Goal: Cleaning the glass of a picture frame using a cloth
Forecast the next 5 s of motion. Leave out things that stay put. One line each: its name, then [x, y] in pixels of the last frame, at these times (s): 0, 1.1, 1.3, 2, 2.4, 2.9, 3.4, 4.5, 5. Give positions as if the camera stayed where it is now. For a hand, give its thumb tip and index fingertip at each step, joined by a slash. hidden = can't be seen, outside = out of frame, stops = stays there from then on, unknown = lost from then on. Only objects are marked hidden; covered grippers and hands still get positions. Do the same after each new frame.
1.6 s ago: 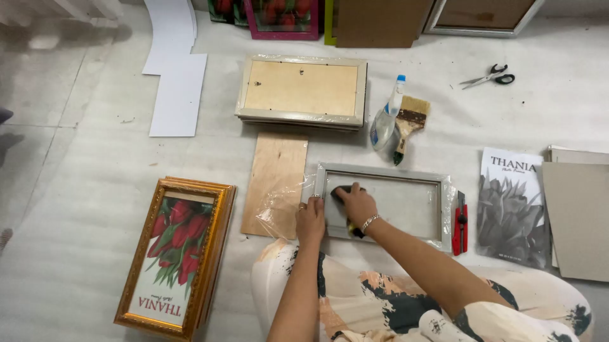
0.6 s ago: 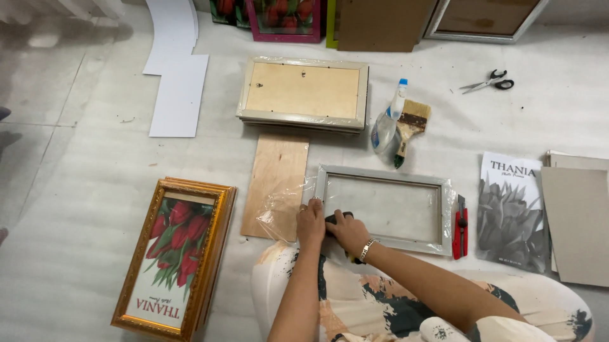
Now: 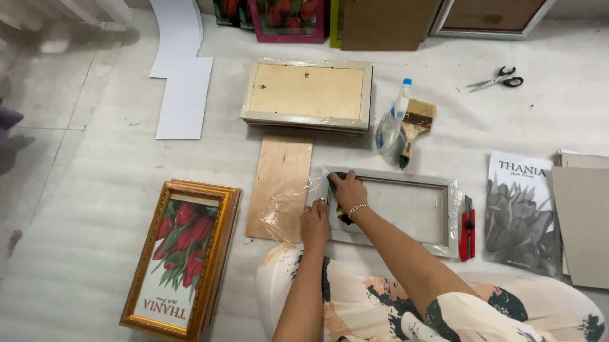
dark gray and yellow cloth: [340, 193] [404, 206] [365, 202] [423, 214] [366, 203] [404, 217] [367, 217] [354, 218] [376, 220]
left hand: [323, 202]/[323, 205] [324, 216]/[322, 204] [325, 216]/[323, 203] [323, 218]/[323, 205] [324, 218]/[323, 205] [322, 217]/[323, 204] stops
right hand: [342, 187]/[333, 175] [403, 202]/[408, 191] [361, 196]/[368, 186] [423, 216]/[422, 200] [364, 216]/[360, 193] [409, 224]/[396, 209] [373, 223]/[363, 208] [356, 225]/[350, 213] [382, 224]/[372, 223]

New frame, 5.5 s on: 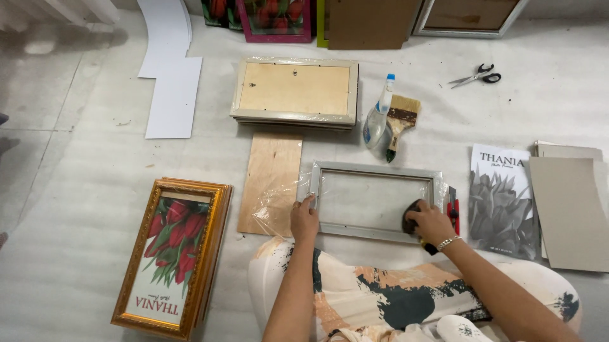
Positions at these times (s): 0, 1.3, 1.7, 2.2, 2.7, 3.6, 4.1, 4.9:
dark gray and yellow cloth: [415, 221] [408, 192] [397, 234] [384, 192] [372, 207] [353, 190] [344, 223] [335, 213]
right hand: [419, 226]/[410, 216] [409, 192]/[409, 176] [394, 229]/[391, 212] [386, 186]/[387, 171] [373, 209]/[367, 194] [355, 187]/[352, 173] [349, 223]/[340, 211] [340, 217]/[331, 205]

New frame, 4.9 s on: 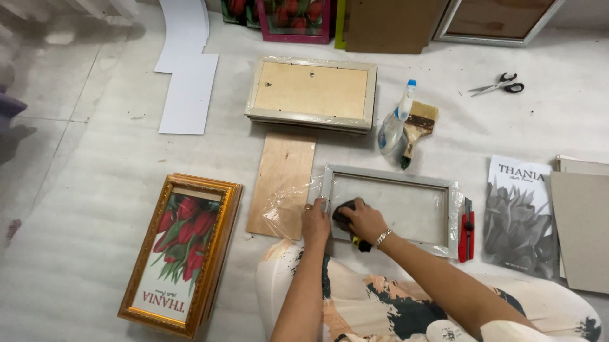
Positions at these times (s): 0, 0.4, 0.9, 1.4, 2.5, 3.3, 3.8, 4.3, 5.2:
dark gray and yellow cloth: [347, 219] [346, 194] [347, 205] [341, 213] [346, 188] [343, 189] [343, 207] [355, 218] [376, 223]
left hand: [323, 216]/[325, 202] [323, 214]/[325, 202] [323, 215]/[325, 202] [325, 215]/[325, 203] [352, 188]/[354, 175] [346, 197]/[340, 177] [340, 211]/[344, 196] [351, 223]/[361, 212] [375, 226]/[387, 219]
right hand: [352, 223]/[344, 210] [349, 194]/[344, 181] [352, 207]/[342, 202] [340, 216]/[338, 202] [436, 228]/[438, 213] [438, 227]/[452, 208] stops

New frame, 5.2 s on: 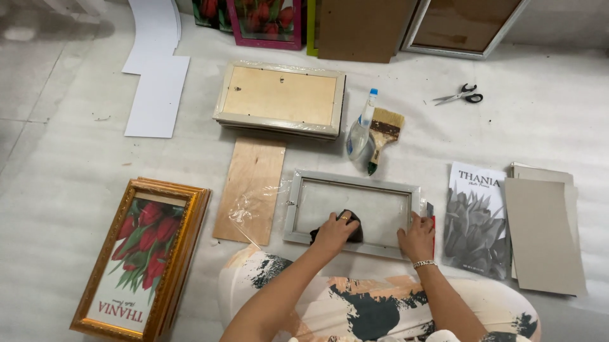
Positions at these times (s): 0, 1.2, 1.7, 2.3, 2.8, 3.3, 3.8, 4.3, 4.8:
dark gray and yellow cloth: [344, 228] [373, 214] [379, 204] [386, 211] [379, 231] [378, 206] [369, 206] [360, 233] [348, 207]
left hand: [344, 231]/[355, 224] [378, 215]/[386, 208] [393, 199]/[397, 197] [403, 210]/[402, 209] [399, 234]/[399, 236] [392, 205]/[397, 201] [370, 209]/[380, 201] [360, 232]/[370, 229] [348, 208]/[358, 204]
right hand: [400, 232]/[413, 214] [407, 229]/[413, 213] [412, 226]/[413, 213] stops

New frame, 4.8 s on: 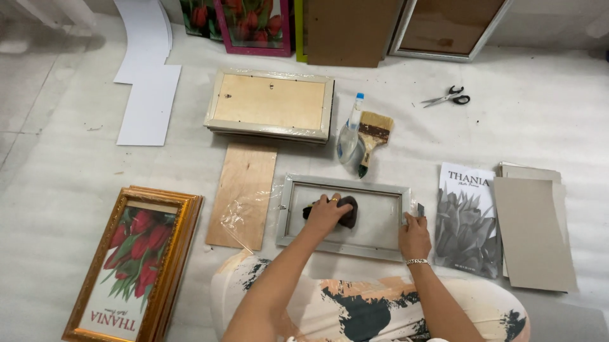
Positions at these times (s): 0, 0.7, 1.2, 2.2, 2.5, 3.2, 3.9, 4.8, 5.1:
dark gray and yellow cloth: [338, 211] [322, 201] [313, 202] [305, 203] [301, 231] [299, 232] [354, 199] [308, 203] [328, 204]
left hand: [339, 212]/[348, 207] [322, 201]/[330, 196] [308, 208]/[311, 193] [302, 204]/[302, 195] [298, 234]/[298, 223] [293, 236]/[296, 223] [355, 196]/[354, 193] [309, 202]/[316, 193] [331, 204]/[331, 195]

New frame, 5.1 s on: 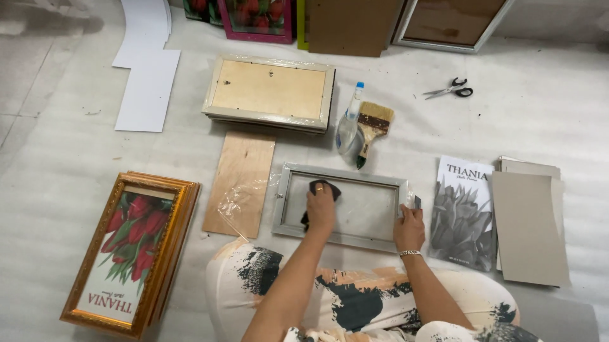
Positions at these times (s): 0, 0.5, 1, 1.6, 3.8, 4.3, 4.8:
dark gray and yellow cloth: [323, 195] [379, 213] [294, 206] [374, 219] [329, 228] stops
left hand: [327, 195]/[326, 186] [387, 208]/[390, 208] [292, 206]/[297, 198] [388, 216]/[390, 217] unknown
right hand: [402, 221]/[401, 208] [403, 220]/[400, 206] [403, 222]/[400, 208] [402, 221]/[400, 207] outside unknown

